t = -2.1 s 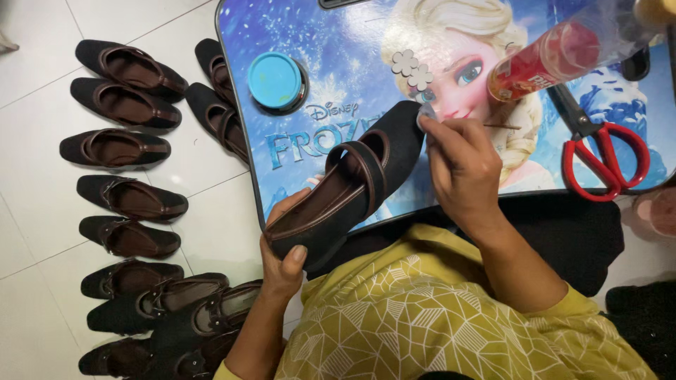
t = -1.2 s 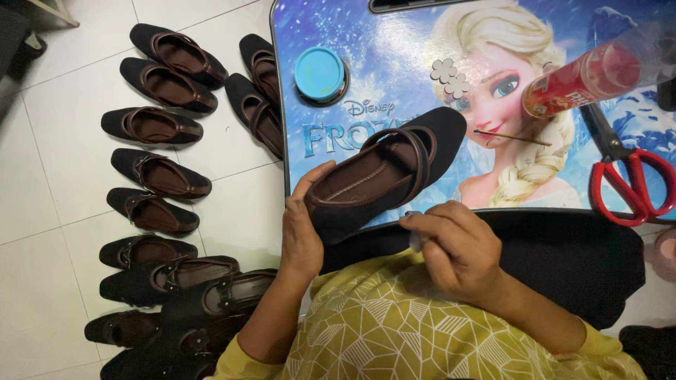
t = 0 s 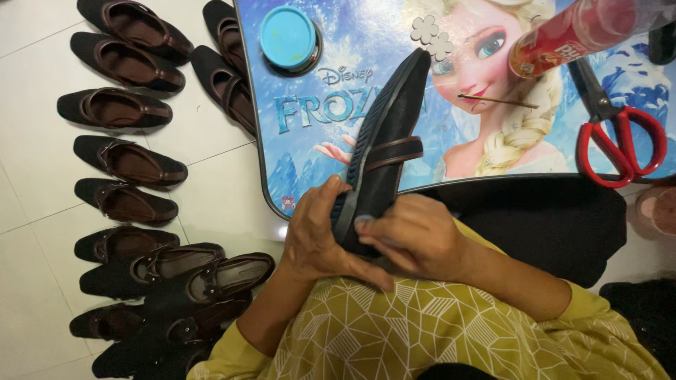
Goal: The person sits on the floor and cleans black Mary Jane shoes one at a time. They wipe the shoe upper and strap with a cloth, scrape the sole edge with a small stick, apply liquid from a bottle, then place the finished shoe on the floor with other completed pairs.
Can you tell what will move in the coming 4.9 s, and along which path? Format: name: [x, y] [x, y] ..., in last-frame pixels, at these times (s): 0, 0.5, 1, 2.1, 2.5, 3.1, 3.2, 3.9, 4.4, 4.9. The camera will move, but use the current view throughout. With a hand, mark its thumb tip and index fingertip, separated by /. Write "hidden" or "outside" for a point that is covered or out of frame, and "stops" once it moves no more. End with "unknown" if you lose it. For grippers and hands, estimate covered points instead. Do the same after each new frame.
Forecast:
black Mary Jane shoe: [384, 153] [364, 162] [361, 159] [361, 174] [362, 172] [350, 159] [349, 156] [353, 152] [357, 194] [358, 201]
small gray-white cloth: [364, 224] [365, 156] [405, 104] [417, 121] [392, 127] [423, 123] [399, 155] [417, 145] [461, 153] [461, 153]
thin wooden stick: [497, 100] [497, 100] [497, 100] [497, 100] [497, 100] [497, 100] [497, 100] [497, 100] [481, 102] [422, 152]
left hand: [392, 287]/[331, 187] [369, 266]/[338, 203] [363, 262]/[336, 201] [318, 259]/[286, 192] [319, 260]/[294, 189] [278, 231]/[281, 157] [276, 228]/[282, 155] [315, 202]/[312, 157] [308, 251]/[315, 184] [317, 258]/[320, 185]
right hand: [376, 227]/[372, 215] [382, 160]/[378, 143] [399, 44]/[393, 50] [398, 108]/[400, 103] [400, 120]/[403, 110] [410, 120]/[412, 113] [392, 148]/[390, 141] [402, 140]/[405, 132] [487, 110]/[495, 97] [429, 168]/[429, 153]

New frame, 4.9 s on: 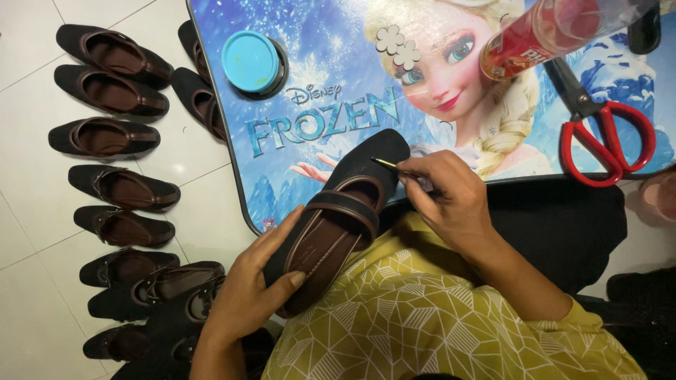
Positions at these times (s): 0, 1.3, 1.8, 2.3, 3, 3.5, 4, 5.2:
black Mary Jane shoe: [338, 218] [340, 217] [340, 218] [340, 218] [340, 218] [340, 218] [342, 220] [142, 159]
thin wooden stick: [395, 167] [390, 183] [391, 184] [392, 190] [390, 184] [391, 185] [389, 181] [466, 102]
left hand: [300, 279]/[298, 206] [301, 282]/[298, 206] [303, 281]/[299, 206] [301, 283]/[299, 207] [300, 283]/[298, 206] [300, 281]/[299, 205] [304, 286]/[301, 204] [191, 173]/[180, 166]
right hand: [407, 180]/[405, 166] [397, 191]/[396, 179] [397, 190]/[398, 179] [395, 189]/[396, 179] [392, 189]/[394, 179] [396, 190]/[397, 181] [399, 187]/[401, 178] [472, 124]/[477, 117]

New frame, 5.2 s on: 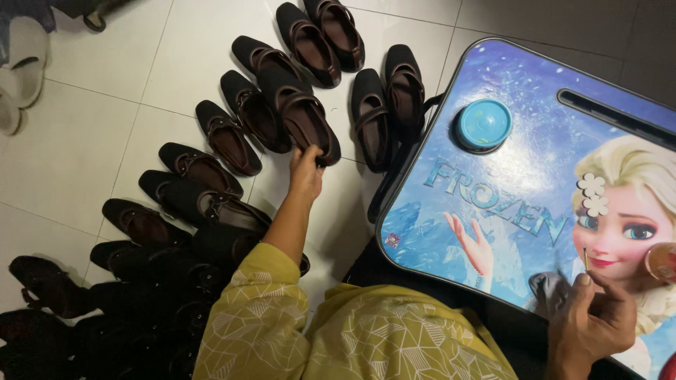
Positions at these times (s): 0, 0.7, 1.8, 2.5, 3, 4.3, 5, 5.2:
black Mary Jane shoe: [296, 108] [279, 106] stops
black Mary Jane shoe: [371, 119] [371, 116] [454, 184] [507, 259] [504, 257] [520, 314] [496, 294] [488, 287]
small gray-white cloth: [548, 292] [548, 292] [545, 299] outside outside outside [560, 295] [538, 281]
thin wooden stick: [586, 264] [583, 270] [634, 306] stops
plastic bottle with red label and yellow cap: [663, 263] [663, 263] [663, 263] [670, 253] outside outside stops
left hand: [318, 145]/[312, 132] [380, 145]/[363, 151] [358, 226]/[365, 210] [448, 251]/[441, 228] [519, 201]/[508, 180] [572, 350]/[590, 293] [538, 307]/[545, 263] [526, 274]/[532, 241]
right hand: [584, 284]/[590, 283] [581, 285]/[588, 284] [578, 297]/[597, 285] outside outside outside [587, 307]/[603, 296] [573, 299]/[590, 291]

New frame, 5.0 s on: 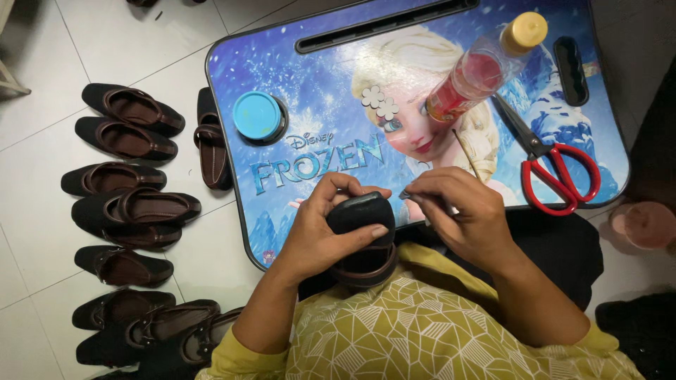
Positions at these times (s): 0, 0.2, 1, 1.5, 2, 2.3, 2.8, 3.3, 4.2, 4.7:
black Mary Jane shoe: [362, 237] [360, 233] [348, 215] [350, 216] [330, 221] [323, 225] [329, 222] stops
small gray-white cloth: [410, 198] [384, 202] [386, 193] [367, 153] [353, 158] [322, 193] hidden hidden [304, 162] [354, 232]
left hand: [380, 230]/[362, 192] [364, 208]/[352, 179] [309, 144]/[327, 146] [315, 145]/[329, 146] [261, 151]/[303, 150] [257, 151]/[300, 152] [265, 146]/[308, 151] [277, 146]/[318, 153] stops
right hand: [418, 199]/[412, 186] [400, 203]/[395, 192] [386, 193]/[378, 185] [370, 151]/[363, 141] [352, 150]/[346, 141] [323, 196]/[309, 189] [354, 229]/[341, 224] [316, 196]/[302, 189] [318, 161]/[310, 151] [367, 233]/[359, 225]

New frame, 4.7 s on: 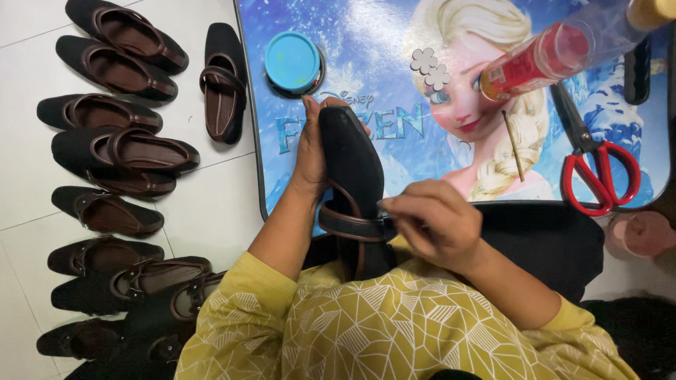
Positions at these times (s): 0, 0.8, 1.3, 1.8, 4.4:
black Mary Jane shoe: [354, 192] [347, 194] [348, 196] [385, 183] [377, 117]
small gray-white cloth: [384, 208] [380, 222] [384, 230] [447, 197] hidden
left hand: [303, 98]/[346, 113] [295, 98]/[340, 114] [291, 98]/[334, 111] [395, 54]/[397, 88] unknown
right hand: [397, 210]/[393, 201] [388, 223]/[381, 213] [399, 236]/[390, 224] [449, 196]/[451, 188] [584, 366]/[589, 351]

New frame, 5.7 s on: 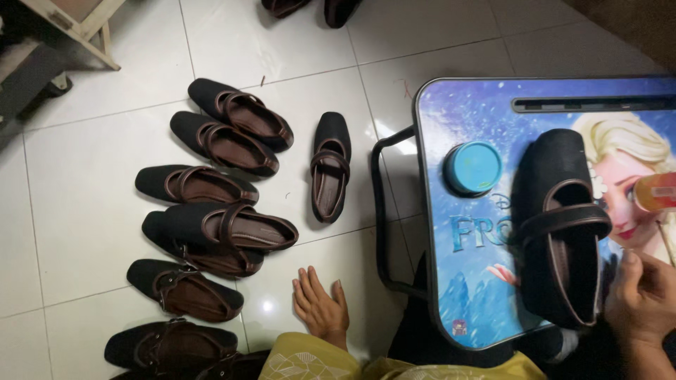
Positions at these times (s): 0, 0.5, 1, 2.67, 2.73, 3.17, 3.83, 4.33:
black Mary Jane shoe: [285, 6] [285, 6] [285, 6] outside outside [295, 11] [334, 43] [334, 43]
black Mary Jane shoe: [340, 11] [340, 11] [340, 11] [340, 11] [340, 11] [339, 17] [405, 58] [405, 58]

